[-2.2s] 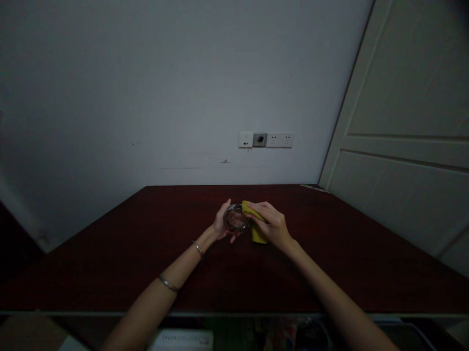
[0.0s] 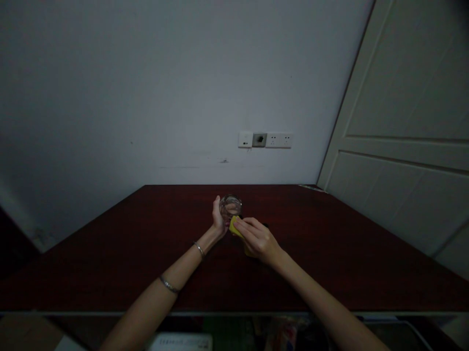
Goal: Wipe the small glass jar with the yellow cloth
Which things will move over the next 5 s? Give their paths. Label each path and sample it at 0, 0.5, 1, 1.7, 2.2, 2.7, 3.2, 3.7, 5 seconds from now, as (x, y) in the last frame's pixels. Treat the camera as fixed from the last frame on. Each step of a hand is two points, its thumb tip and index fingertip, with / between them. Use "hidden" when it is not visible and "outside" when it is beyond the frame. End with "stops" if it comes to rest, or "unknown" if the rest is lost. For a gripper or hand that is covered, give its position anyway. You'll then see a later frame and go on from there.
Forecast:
yellow cloth: (240, 231) (238, 225) (237, 218) (248, 218) (245, 223) (239, 228) (236, 228) (240, 222) (236, 223)
left hand: (219, 197)/(237, 204) (225, 198)/(237, 207) (229, 201)/(241, 215) (226, 202)/(240, 219) (216, 198)/(237, 210) (219, 196)/(238, 204) (223, 196)/(238, 203) unknown
right hand: (242, 234)/(231, 224) (242, 231)/(231, 223) (241, 225)/(230, 216) (244, 209)/(241, 201) (243, 219)/(241, 210) (239, 232)/(232, 223) (238, 233)/(230, 225) (243, 227)/(234, 218) (240, 230)/(230, 222)

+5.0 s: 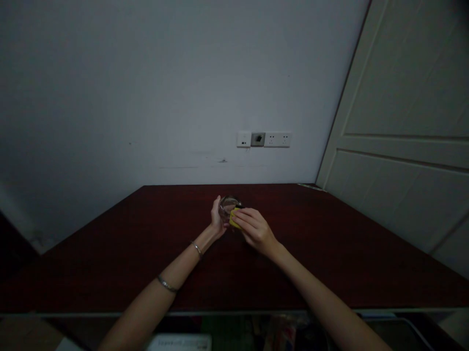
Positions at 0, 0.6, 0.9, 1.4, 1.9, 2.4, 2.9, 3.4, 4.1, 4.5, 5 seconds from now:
small clear glass jar: (230, 210) (237, 214) (237, 221) (232, 219) (231, 214) (232, 217) (235, 218) (238, 214) (236, 217) stops
left hand: (221, 197)/(236, 207) (231, 203)/(243, 216) (234, 206)/(244, 225) (227, 203)/(239, 224) (224, 200)/(233, 211) (226, 202)/(238, 221) (230, 203)/(239, 220) (231, 201)/(239, 217) (234, 203)/(240, 220) stops
right hand: (240, 227)/(231, 219) (242, 227)/(230, 219) (248, 222)/(237, 213) (247, 222)/(236, 213) (237, 232)/(225, 224) (244, 223)/(231, 210) (243, 225)/(230, 213) (239, 231)/(225, 220) (236, 229)/(229, 215) stops

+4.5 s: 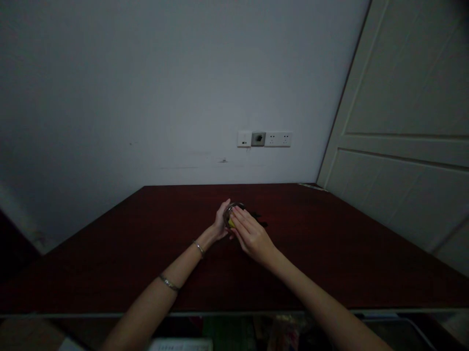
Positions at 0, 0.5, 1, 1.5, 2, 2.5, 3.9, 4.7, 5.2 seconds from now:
yellow cloth: (234, 222) (235, 220) (236, 217) (239, 216) (238, 217) (237, 217) (238, 213) (240, 217) (244, 218)
right hand: (236, 230)/(229, 215) (238, 227)/(231, 214) (239, 224)/(232, 210) (241, 223)/(234, 210) (241, 224)/(234, 210) (241, 225)/(233, 211) (242, 218)/(234, 208) (244, 227)/(239, 212) (235, 233)/(225, 224)

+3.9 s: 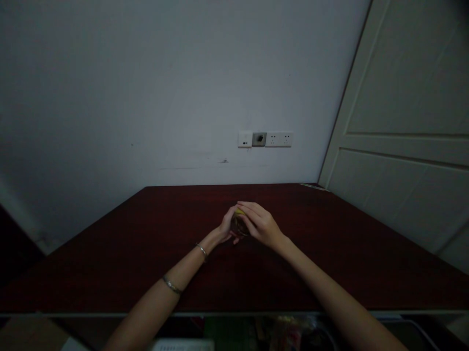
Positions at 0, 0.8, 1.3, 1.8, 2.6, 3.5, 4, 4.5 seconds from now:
small clear glass jar: (240, 221) (234, 213) (237, 211) (238, 219) (237, 213) (243, 210) stops
yellow cloth: (241, 212) (243, 217) (247, 217) (235, 210) (253, 214) (254, 217) (258, 213) (254, 215)
left hand: (237, 206)/(245, 225) (229, 203)/(239, 216) (227, 202)/(238, 210) (232, 203)/(243, 215) (239, 207)/(245, 207) (247, 224)/(236, 190) (253, 223)/(238, 190) (249, 222)/(234, 192)
right hand: (245, 217)/(237, 207) (247, 226)/(242, 211) (238, 232)/(228, 223) (238, 216)/(231, 203) (256, 194)/(254, 192) (256, 198)/(250, 194) (257, 195)/(249, 195) (256, 197)/(254, 192)

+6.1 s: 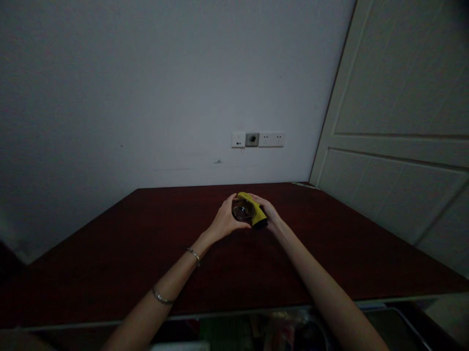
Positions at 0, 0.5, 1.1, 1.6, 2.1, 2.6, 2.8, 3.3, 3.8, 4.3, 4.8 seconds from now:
left hand: (250, 228)/(238, 194) (248, 224)/(232, 193) (248, 219)/(238, 195) (251, 221)/(242, 203) (249, 218)/(237, 199) (251, 225)/(243, 202) (248, 219)/(238, 201) (246, 214)/(236, 197) (251, 225)/(243, 204) (245, 218)/(231, 198) (250, 225)/(240, 202)

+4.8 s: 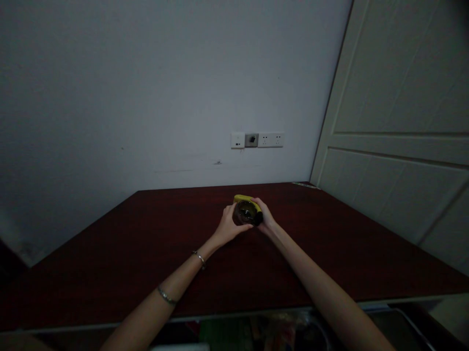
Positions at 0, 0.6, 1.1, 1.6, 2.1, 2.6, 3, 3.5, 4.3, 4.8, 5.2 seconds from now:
small clear glass jar: (245, 213) (237, 208) (235, 205) (227, 201) (240, 216) (237, 211) (233, 206) (237, 208) (233, 204) (220, 196) (221, 197)
yellow cloth: (254, 206) (249, 205) (248, 205) (253, 204) (243, 204) (242, 200) (241, 207) (251, 196) (241, 209) (238, 201) (225, 225)
left hand: (250, 225)/(241, 203) (243, 219)/(236, 202) (242, 214)/(232, 198) (233, 208)/(228, 198) (239, 232)/(243, 208) (237, 224)/(240, 203) (238, 219)/(235, 199) (240, 220)/(236, 200) (237, 219)/(235, 199) (222, 203)/(221, 194) (224, 204)/(222, 195)
right hand: (252, 198)/(245, 199) (248, 203)/(246, 196) (248, 203)/(247, 196) (258, 198)/(252, 196) (244, 209)/(235, 201) (258, 206)/(238, 202) (247, 213)/(236, 212) (246, 189)/(240, 186) (244, 211)/(229, 209) (244, 204)/(233, 197) (224, 233)/(216, 224)

